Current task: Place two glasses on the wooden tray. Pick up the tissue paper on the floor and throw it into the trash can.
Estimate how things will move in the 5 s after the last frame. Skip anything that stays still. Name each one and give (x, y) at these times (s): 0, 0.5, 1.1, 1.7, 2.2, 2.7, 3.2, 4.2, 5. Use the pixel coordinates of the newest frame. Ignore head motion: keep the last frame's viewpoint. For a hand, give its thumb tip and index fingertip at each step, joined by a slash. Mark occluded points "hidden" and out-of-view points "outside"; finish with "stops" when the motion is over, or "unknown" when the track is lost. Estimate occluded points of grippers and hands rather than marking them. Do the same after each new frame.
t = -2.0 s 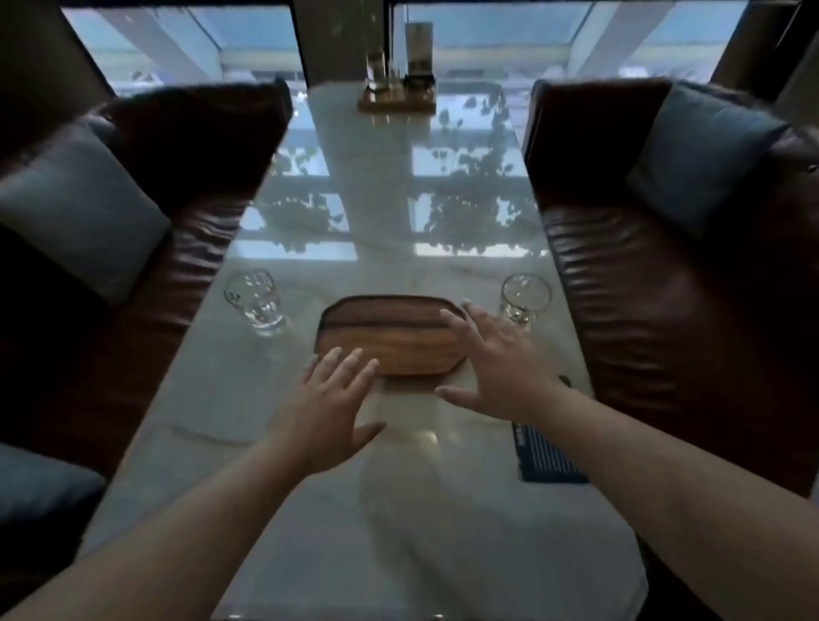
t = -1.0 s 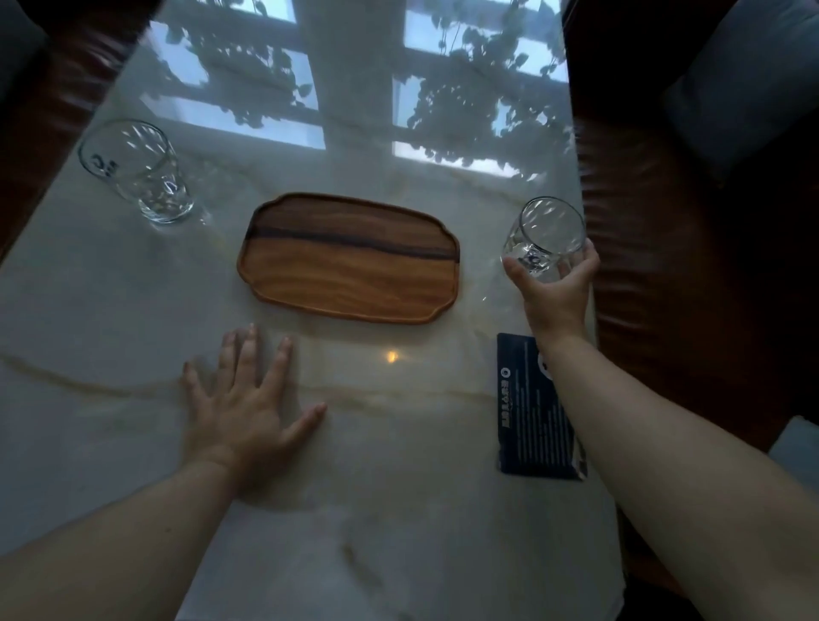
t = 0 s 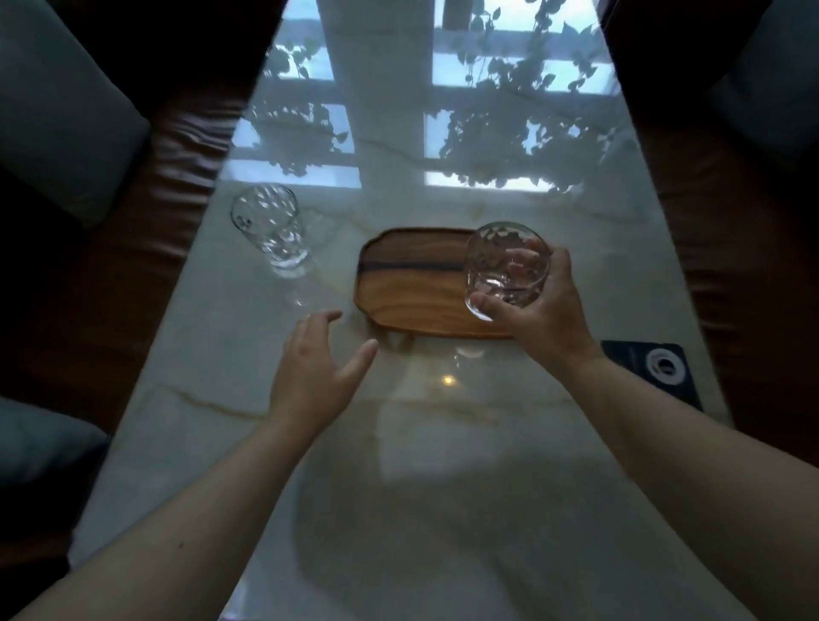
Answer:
clear drinking glass: (504, 270) (423, 252) (488, 254) (525, 262) (512, 260) (502, 261) (502, 261) (502, 261) hidden
clear drinking glass: (271, 228) (274, 221) (372, 227) (422, 247) (417, 255) (418, 257) (418, 257) (418, 257) hidden
left hand: (372, 343)/(338, 315) (316, 236)/(233, 202) (397, 252)/(345, 196) (453, 274)/(410, 215) (448, 284)/(391, 216) (449, 370)/(392, 255) outside/(345, 541) outside outside
right hand: (474, 301)/(523, 252) (389, 277)/(434, 230) (454, 277)/(503, 226) (501, 282)/(547, 238) (487, 285)/(533, 233) (530, 342)/(582, 238) outside/(586, 520) outside outside

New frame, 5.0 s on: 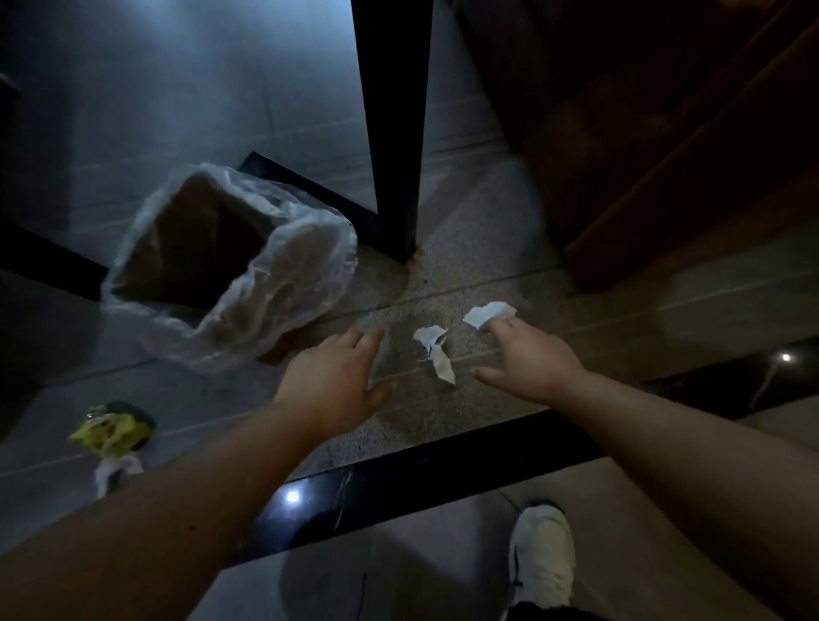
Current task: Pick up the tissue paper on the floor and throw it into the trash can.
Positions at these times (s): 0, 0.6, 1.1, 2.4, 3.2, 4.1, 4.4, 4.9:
twisted white tissue: (435, 351) (435, 351) hidden (334, 286) (174, 268) hidden hidden hidden
crumpled white tissue: (489, 314) (489, 314) (492, 321) (373, 258) (216, 283) hidden hidden hidden
left hand: (396, 379)/(381, 318) (403, 375)/(388, 335) (443, 352)/(435, 332) (332, 298)/(322, 308) (172, 267)/(163, 261) (49, 544)/(37, 536) (81, 533)/(72, 514) (108, 525)/(96, 518)
right hand: (470, 370)/(480, 328) (440, 364)/(445, 351) (510, 349)/(518, 347) (362, 255)/(373, 256) (218, 256)/(190, 212) (141, 471)/(135, 443) (193, 470)/(190, 446) (261, 447)/(266, 439)

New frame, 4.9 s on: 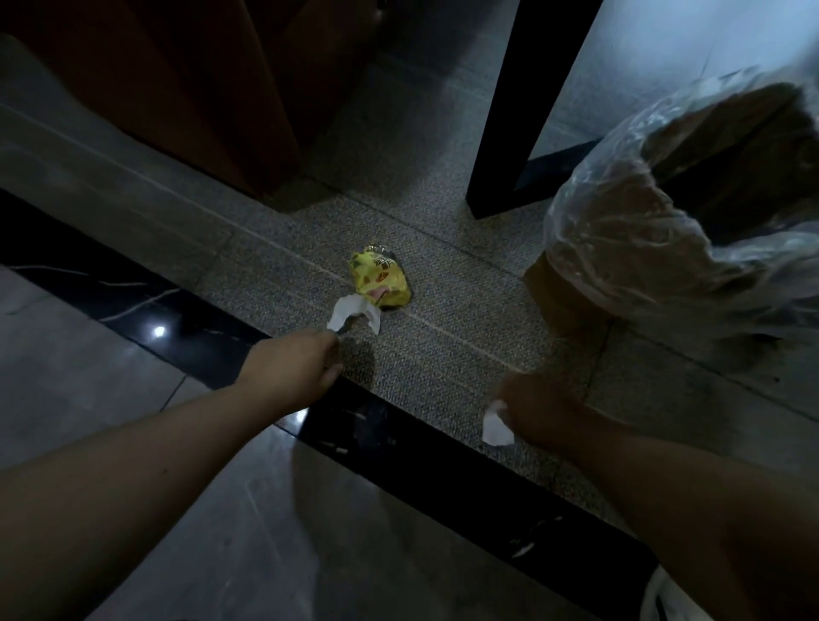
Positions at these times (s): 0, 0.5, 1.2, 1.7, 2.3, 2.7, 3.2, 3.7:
small square white tissue: (496, 426) (471, 369) (466, 316) (462, 312) (708, 67) outside (786, 213) hidden
curved white tissue strip: (354, 311) (361, 313) (414, 312) (422, 298) (560, 145) (781, 124) outside hidden
yellow snack wrapper: (380, 278) (380, 278) (375, 258) (378, 265) (490, 56) (772, 18) (814, 103) hidden
left hand: (343, 363)/(332, 346) (349, 332)/(348, 314) (396, 308)/(394, 303) (387, 295)/(398, 289) (528, 120)/(525, 118) (792, 86)/outside outside outside
right hand: (497, 406)/(497, 401) (480, 348)/(484, 350) (473, 294)/(480, 299) (469, 288)/(474, 293) (749, 24)/(775, 43) outside outside outside

